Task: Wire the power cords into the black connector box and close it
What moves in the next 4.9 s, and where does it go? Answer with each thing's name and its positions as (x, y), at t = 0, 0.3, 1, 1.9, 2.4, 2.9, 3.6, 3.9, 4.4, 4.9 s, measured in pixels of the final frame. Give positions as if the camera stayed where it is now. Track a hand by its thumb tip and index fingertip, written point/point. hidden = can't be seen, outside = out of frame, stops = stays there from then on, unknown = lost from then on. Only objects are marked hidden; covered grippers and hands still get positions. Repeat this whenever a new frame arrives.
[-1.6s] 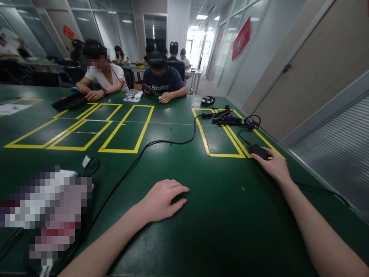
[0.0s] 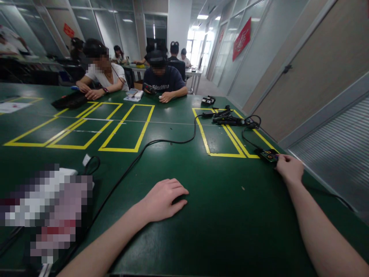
circuit board with attached black power cords: (269, 157) (268, 152) (235, 155) (187, 193) (185, 192) (185, 185) (185, 179) (187, 183) (189, 196) (187, 189)
black connector box base: hidden hidden (231, 160) (190, 214) (189, 199) stops
black connector box lid: (261, 152) (259, 152) (229, 155) (184, 178) (182, 170) stops
left hand: (186, 201)/(189, 197) (186, 201)/(189, 198) (186, 202)/(189, 198) (186, 211)/(190, 180) (173, 193)/(176, 188) (174, 185)/(178, 181) (172, 177)/(173, 181) (171, 181)/(173, 184) (170, 197)/(172, 198) (171, 191)/(171, 192)
right hand: (278, 156)/(273, 156) (263, 153)/(268, 152) (234, 158)/(235, 155) (190, 197)/(183, 184) (193, 200)/(181, 185) (191, 192)/(179, 179) (199, 179)/(196, 180) (202, 185)/(199, 186) (203, 194)/(202, 197) (201, 190)/(196, 190)

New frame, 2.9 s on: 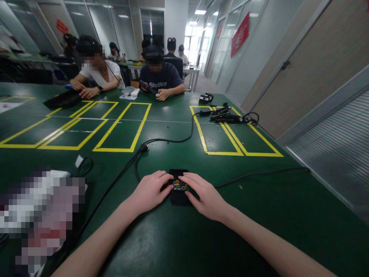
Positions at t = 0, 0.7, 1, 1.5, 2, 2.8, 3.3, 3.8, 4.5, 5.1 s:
circuit board with attached black power cords: (180, 185) (180, 180) (182, 184) (184, 197) (182, 190) stops
left hand: (170, 185)/(174, 181) (168, 177)/(169, 182) (167, 182)/(169, 184) (167, 197)/(168, 198) (167, 192)/(168, 193) (168, 190)/(168, 194) (171, 187)/(172, 191) (171, 180)/(175, 180) (172, 181)/(175, 173) (171, 181)/(173, 176)
right hand: (188, 192)/(176, 179) (196, 179)/(193, 180) (199, 184)/(196, 186) (200, 194)/(199, 197) (198, 190)/(193, 190) (194, 194)/(195, 193) (195, 194)/(195, 193) (194, 182)/(188, 180) (192, 180)/(195, 182) (193, 183)/(191, 174)

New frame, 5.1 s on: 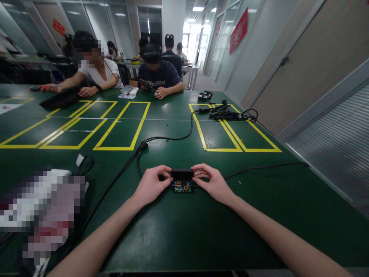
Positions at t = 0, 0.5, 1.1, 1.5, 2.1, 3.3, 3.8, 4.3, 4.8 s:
black connector box base: (183, 192) (183, 192) (182, 189) (183, 190) (183, 190) (184, 190) (193, 193) (201, 184) (261, 133)
black connector box lid: (182, 175) (183, 182) (183, 182) (183, 184) (183, 185) (184, 185) (193, 188) (202, 178) (261, 129)
left hand: (171, 178)/(173, 173) (164, 173)/(171, 183) (179, 191)/(180, 180) (181, 190)/(182, 182) (182, 193)/(185, 180) (180, 191)/(186, 180) (181, 191)/(190, 183) (187, 198)/(195, 183) (190, 204)/(192, 196)
right hand: (192, 179)/(191, 171) (195, 177)/(191, 175) (190, 192)/(185, 181) (187, 192)/(183, 183) (188, 190)/(183, 184) (187, 189)/(185, 184) (189, 200)/(190, 189) (204, 187)/(206, 179) (255, 133)/(266, 134)

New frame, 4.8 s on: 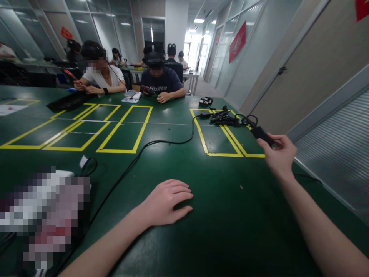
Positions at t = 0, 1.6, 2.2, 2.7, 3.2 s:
black connector box base: (262, 139) (255, 156) (257, 155) (258, 154) hidden
black connector box lid: (262, 135) (261, 148) stops
right hand: (256, 139)/(266, 140) (264, 149)/(264, 150) unknown

